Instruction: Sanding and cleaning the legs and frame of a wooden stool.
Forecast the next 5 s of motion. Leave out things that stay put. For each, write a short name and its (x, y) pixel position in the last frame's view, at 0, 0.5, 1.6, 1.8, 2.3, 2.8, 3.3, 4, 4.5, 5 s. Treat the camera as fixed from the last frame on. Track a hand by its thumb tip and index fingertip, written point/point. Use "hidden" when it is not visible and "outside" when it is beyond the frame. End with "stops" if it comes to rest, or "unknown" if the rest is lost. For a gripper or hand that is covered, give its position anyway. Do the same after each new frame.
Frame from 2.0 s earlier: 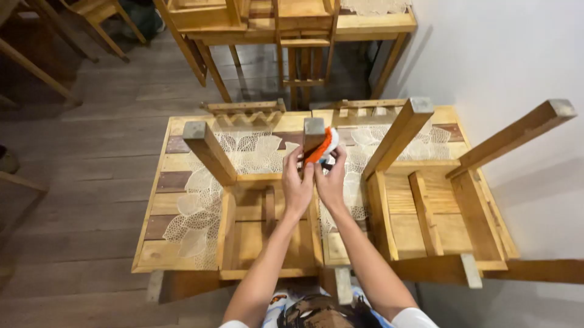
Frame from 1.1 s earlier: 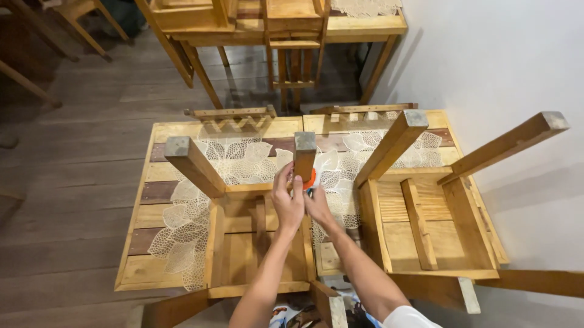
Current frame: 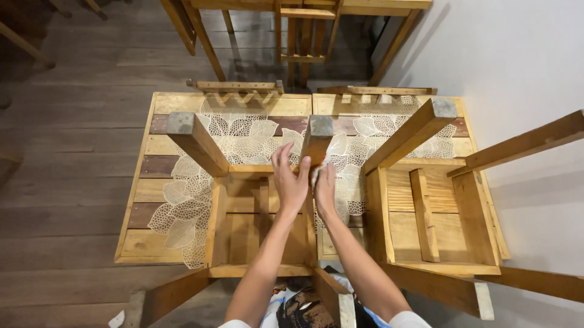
orange, white and blue cloth: (320, 168) (319, 155) (297, 159) (295, 164) (279, 214) (261, 276) (303, 319) (346, 309) (324, 288) (343, 307)
left hand: (307, 157)/(292, 143) (294, 196)/(299, 175) (296, 159)/(299, 145) (294, 168)/(296, 159) (270, 222)/(276, 214) (249, 286)/(256, 272) (292, 327)/(301, 298) (365, 314)/(335, 296) (336, 300)/(314, 283) outside/(320, 308)
right hand: (323, 165)/(314, 164) (312, 169)/(331, 147) (319, 171)/(320, 153) (316, 182)/(317, 163) (324, 226)/(316, 221) (357, 298)/(359, 289) (344, 312)/(334, 291) (369, 304)/(348, 290) (349, 307)/(341, 293) (355, 297)/(353, 294)

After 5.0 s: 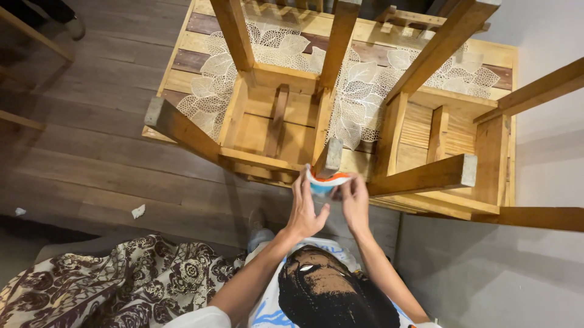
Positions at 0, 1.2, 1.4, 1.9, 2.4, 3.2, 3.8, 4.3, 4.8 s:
orange, white and blue cloth: (327, 182) (312, 195) (294, 203) (162, 163) (160, 151) (175, 157) (169, 154) (143, 132) (215, 143)
left hand: (326, 204)/(305, 170) (299, 197)/(297, 190) (275, 203)/(272, 199) (136, 172)/(127, 167) (128, 169)/(143, 145) (158, 165)/(166, 150) (141, 151)/(152, 136) (137, 118)/(159, 107) (213, 128)/(224, 134)
right hand: (340, 182)/(338, 179) (321, 192)/(321, 185) (309, 200)/(307, 197) (176, 158)/(184, 146) (171, 164)/(189, 146) (179, 173)/(184, 149) (174, 172)/(185, 159) (207, 157)/(210, 148) (243, 140)/(241, 140)

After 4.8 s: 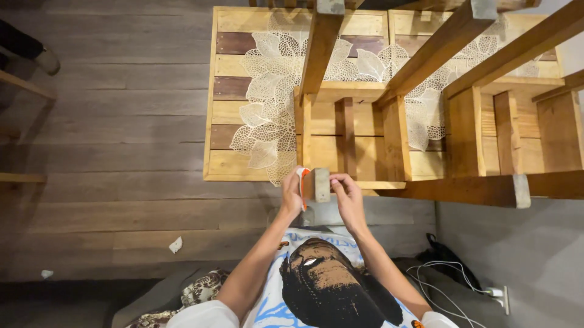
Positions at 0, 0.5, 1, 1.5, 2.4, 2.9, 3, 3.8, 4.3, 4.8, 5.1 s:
orange, white and blue cloth: (302, 187) (290, 133) (302, 74) (342, 16) (329, 21) (324, 75) (329, 56) (301, 72) (317, 71) (316, 58) (302, 94)
left hand: (298, 172)/(308, 175) (282, 114)/(282, 107) (273, 63)/(269, 52) (290, 17)/outside (304, 34)/outside (303, 32)/outside (303, 31)/outside (277, 73)/(274, 58) (302, 54)/(309, 44) (307, 35)/(312, 26) (298, 78)/(299, 73)
right hand: (335, 180)/(330, 179) (295, 148)/(292, 127) (308, 74)/(308, 63) outside outside (330, 49)/(316, 39) (334, 30)/(333, 16) (286, 79)/(277, 71) (321, 77)/(320, 64) (344, 78)/(348, 71) (322, 117)/(320, 115)

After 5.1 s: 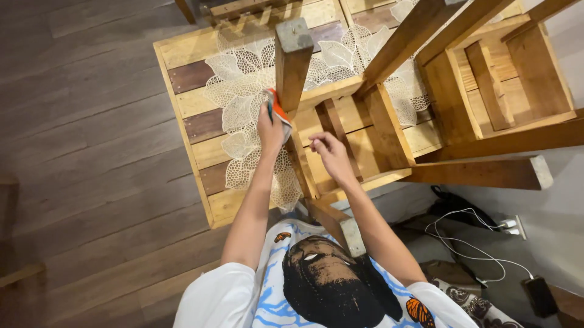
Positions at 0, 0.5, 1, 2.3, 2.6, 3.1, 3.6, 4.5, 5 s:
orange, white and blue cloth: (277, 111) (250, 152) (256, 167) stops
wooden chair: (343, 137) (343, 137) (343, 137) (351, 158) (356, 175) (307, 219) (271, 241) (204, 283) (150, 305)
left hand: (274, 109)/(272, 102) (272, 170)/(254, 157) (331, 235)/(333, 207) (328, 249)/(324, 222) (311, 265)/(330, 267) outside outside outside outside
right hand: (316, 141)/(311, 139) (341, 170)/(335, 167) (459, 208)/(446, 207) (499, 196)/(459, 193) (506, 228)/(468, 221) (464, 315)/(408, 287) outside/(357, 307) outside outside

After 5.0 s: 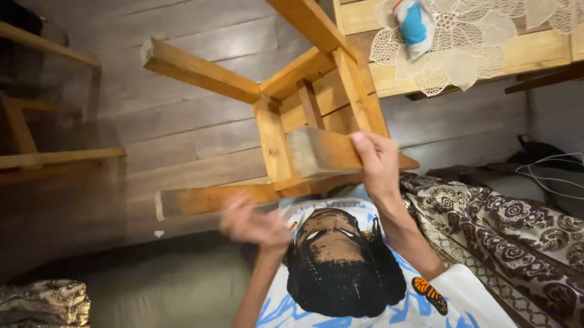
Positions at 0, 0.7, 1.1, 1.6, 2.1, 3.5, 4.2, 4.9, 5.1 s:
wooden chair: (318, 118) (282, 138) (286, 137) (284, 136) (285, 138) (287, 125) (268, 120) (257, 125) (252, 126)
left hand: (273, 204)/(242, 195) (331, 185)/(307, 164) (299, 183)/(295, 164) (275, 163)/(272, 158) (248, 147)/(260, 144) (295, 163)/(295, 146) (256, 143)/(254, 130) (248, 156)/(240, 143) (244, 163)/(232, 152)
right hand: (358, 136)/(349, 149) (267, 166)/(273, 165) (274, 169)/(275, 157) (357, 150)/(361, 156) (324, 162)/(342, 156) (338, 151)/(342, 138) (367, 170)/(368, 164) (343, 142)/(348, 133) (334, 141)/(340, 131)

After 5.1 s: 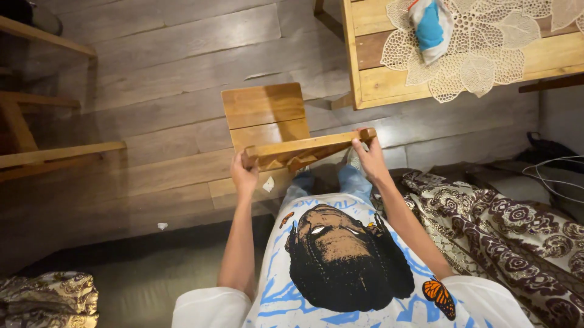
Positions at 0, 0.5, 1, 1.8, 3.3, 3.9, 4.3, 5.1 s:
wooden chair: (266, 123) (257, 113) (263, 94) (293, 24) outside outside outside outside
left hand: (256, 161)/(244, 150) (224, 127)/(198, 116) (262, 84)/(226, 67) (320, 19)/outside outside outside outside outside
right hand: (355, 139)/(361, 128) (322, 154)/(334, 150) (307, 148)/(321, 146) (304, 84)/(317, 88) (293, 61)/(305, 68) (302, 46)/(320, 59) (320, 45)/(334, 59) (346, 37)/(352, 67)

